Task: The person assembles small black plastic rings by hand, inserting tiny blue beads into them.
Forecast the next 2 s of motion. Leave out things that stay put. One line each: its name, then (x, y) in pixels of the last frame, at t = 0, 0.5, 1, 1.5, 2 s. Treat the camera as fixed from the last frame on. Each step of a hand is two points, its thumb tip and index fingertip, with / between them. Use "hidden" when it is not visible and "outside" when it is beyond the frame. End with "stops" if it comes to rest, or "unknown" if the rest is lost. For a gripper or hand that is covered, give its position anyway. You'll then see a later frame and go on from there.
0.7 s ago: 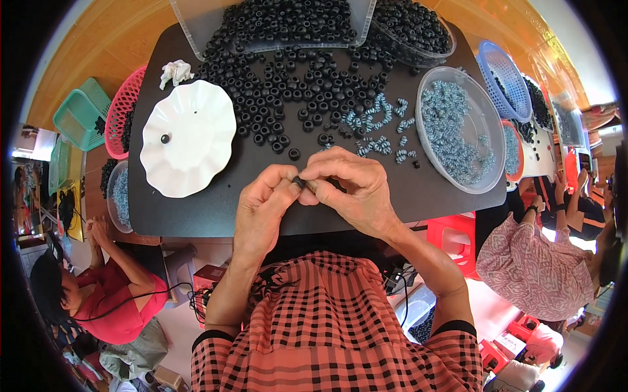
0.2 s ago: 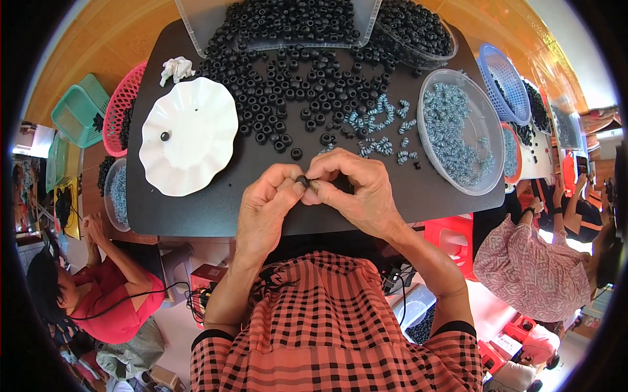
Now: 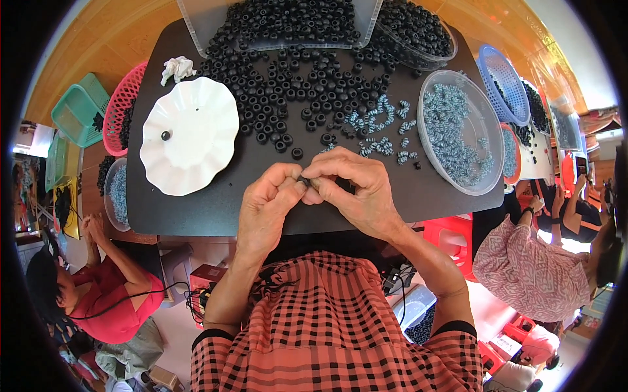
small black plastic ring: (303, 181) (306, 182) (308, 180) (316, 176) (319, 178)
left hand: (298, 182)/(308, 176) (302, 183)/(312, 177) (304, 183)/(313, 176) (303, 176)/(320, 168) (304, 173)/(323, 167)
right hand: (318, 183)/(308, 175) (320, 180)/(311, 172) (316, 183)/(310, 171) (316, 187)/(307, 162) (319, 186)/(310, 164)

